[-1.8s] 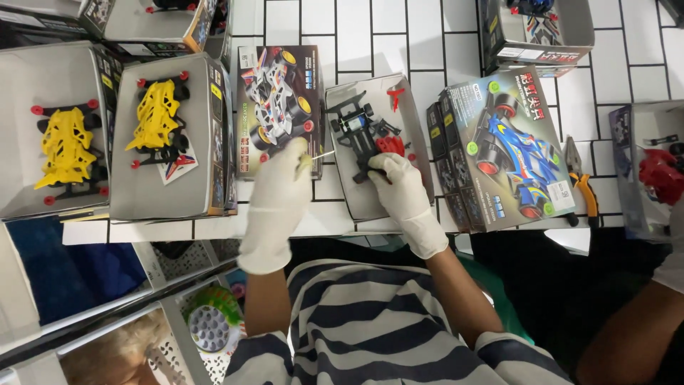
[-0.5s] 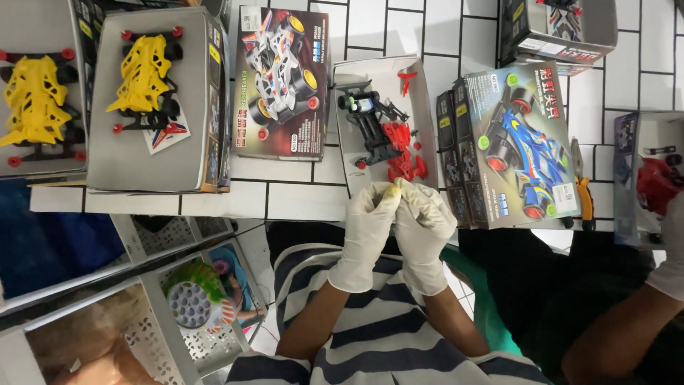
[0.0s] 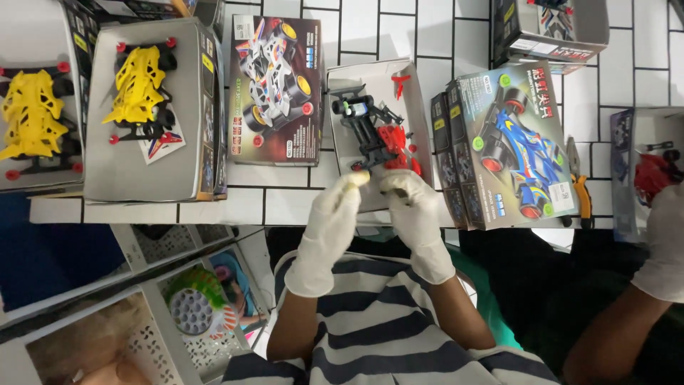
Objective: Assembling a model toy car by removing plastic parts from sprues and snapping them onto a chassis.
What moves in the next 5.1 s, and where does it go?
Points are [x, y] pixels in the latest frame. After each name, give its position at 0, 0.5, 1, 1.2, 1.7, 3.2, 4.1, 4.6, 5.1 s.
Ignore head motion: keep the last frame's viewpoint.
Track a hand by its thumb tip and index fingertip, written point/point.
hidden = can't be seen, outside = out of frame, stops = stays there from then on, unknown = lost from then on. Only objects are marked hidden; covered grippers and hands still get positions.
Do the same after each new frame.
small black wheel: hidden [365, 198] [324, 209] [308, 213] hidden hidden hidden hidden hidden
thin metal axle: hidden [384, 190] [384, 225] hidden hidden hidden hidden hidden hidden
small silver motor: [359, 109] [359, 109] [359, 109] [359, 109] [359, 109] [359, 109] [359, 109] [365, 104] [373, 115]
left hand: [354, 200]/[371, 182] [376, 191]/[383, 171] [361, 217]/[362, 202] [333, 210]/[324, 194] [392, 184]/[387, 176] [419, 186]/[415, 180] [406, 176]/[399, 172] [368, 130]/[340, 115] [380, 151]/[352, 116]
right hand: [389, 186]/[378, 184] [384, 197]/[389, 187] [400, 208]/[404, 208] [421, 195]/[420, 180] [393, 193]/[400, 180] [413, 188]/[421, 184] [418, 177]/[430, 167] [410, 178]/[403, 163] [387, 169]/[394, 150]

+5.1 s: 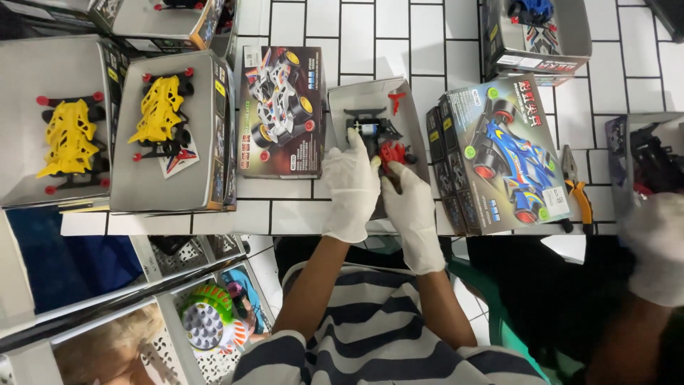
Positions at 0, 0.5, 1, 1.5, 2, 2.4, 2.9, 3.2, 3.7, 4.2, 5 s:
black toy car chassis: [369, 142] [364, 166] [368, 215] [317, 205] [377, 208] [384, 220] [391, 231] [423, 215] [389, 163] [379, 161] [369, 149]
small black wheel: hidden [339, 138] [310, 159] [281, 181] [355, 185] [357, 195] [359, 206] [337, 204] [301, 200] [304, 195] hidden
thin metal axle: hidden hidden hidden hidden [383, 182] hidden hidden hidden hidden [327, 196] hidden
small silver motor: [369, 128] [366, 144] [374, 200] [312, 182] hidden hidden hidden hidden hidden hidden [370, 134]
left hand: [378, 162]/[351, 131] [361, 141]/[356, 124] [365, 186]/[366, 191] [333, 184]/[332, 173] [358, 186]/[361, 170] [375, 203]/[375, 187] [363, 212]/[365, 202] [281, 193]/[288, 189] [313, 199]/[311, 197] [319, 191]/[319, 183] [396, 174]/[398, 180]
right hand: [385, 179]/[391, 161] [377, 202]/[383, 173] [380, 196]/[379, 182] [451, 180]/[447, 168] [372, 185]/[372, 176] [369, 207]/[373, 194] [367, 211]/[371, 204] [394, 190]/[401, 194] [357, 138]/[380, 128] [354, 122]/[377, 126] [397, 181]/[400, 171]

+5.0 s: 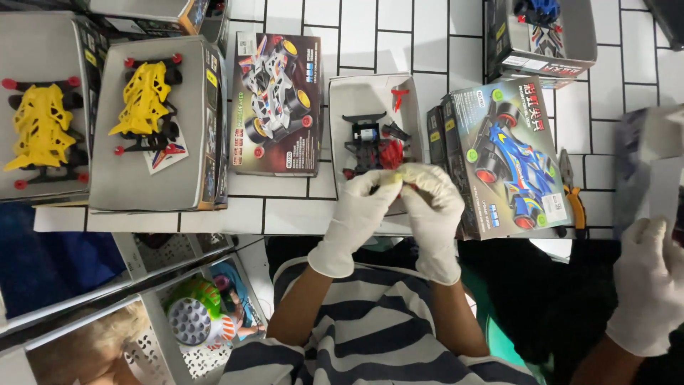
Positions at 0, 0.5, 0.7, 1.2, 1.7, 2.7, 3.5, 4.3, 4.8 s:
thin metal axle: hidden hidden hidden hidden [367, 217] [394, 145] hidden hidden [386, 127]
left hand: [397, 177]/[398, 183] [415, 181]/[416, 182] [411, 180]/[411, 181] [359, 191]/[370, 173] [359, 203]/[349, 205] [350, 188]/[361, 181] [393, 197]/[389, 193] [400, 195]/[391, 183] [359, 175]/[349, 158]
right hand: [397, 184]/[401, 174] [407, 186]/[417, 182] [403, 185]/[414, 180] [411, 166]/[403, 160] [367, 225]/[362, 227] [401, 178]/[403, 146] [382, 197]/[389, 194] [396, 185]/[404, 180] [407, 174]/[399, 166]

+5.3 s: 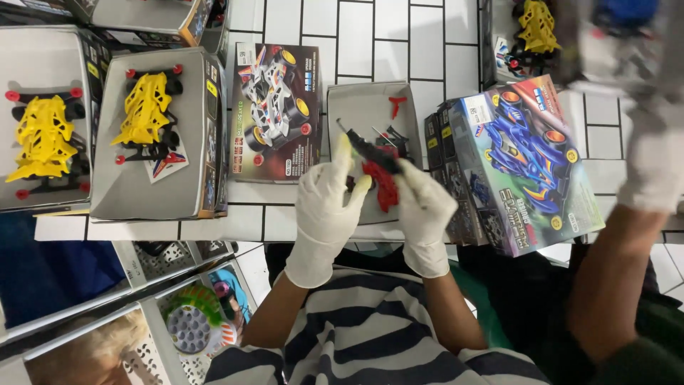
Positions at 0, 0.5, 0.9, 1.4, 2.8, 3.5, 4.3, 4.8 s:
black toy car chassis: [374, 155] [358, 166] [363, 182] [350, 191] [329, 190] [341, 197] [335, 188] [341, 185]
small silver motor: [360, 142] [354, 145] [367, 161] hidden [371, 194] hidden hidden hidden
left hand: [367, 177]/[347, 142] [352, 174]/[348, 156] [354, 174]/[357, 175] [341, 192]/[349, 185] [327, 180]/[328, 171] [342, 194]/[344, 180] [331, 188]/[333, 174] [334, 187]/[337, 172]
right hand: [397, 176]/[397, 164] [385, 196]/[382, 184] [382, 186]/[379, 174] [361, 188]/[361, 177] [362, 199]/[373, 184] [354, 186]/[362, 193] [345, 193]/[345, 195] [348, 196]/[344, 197]

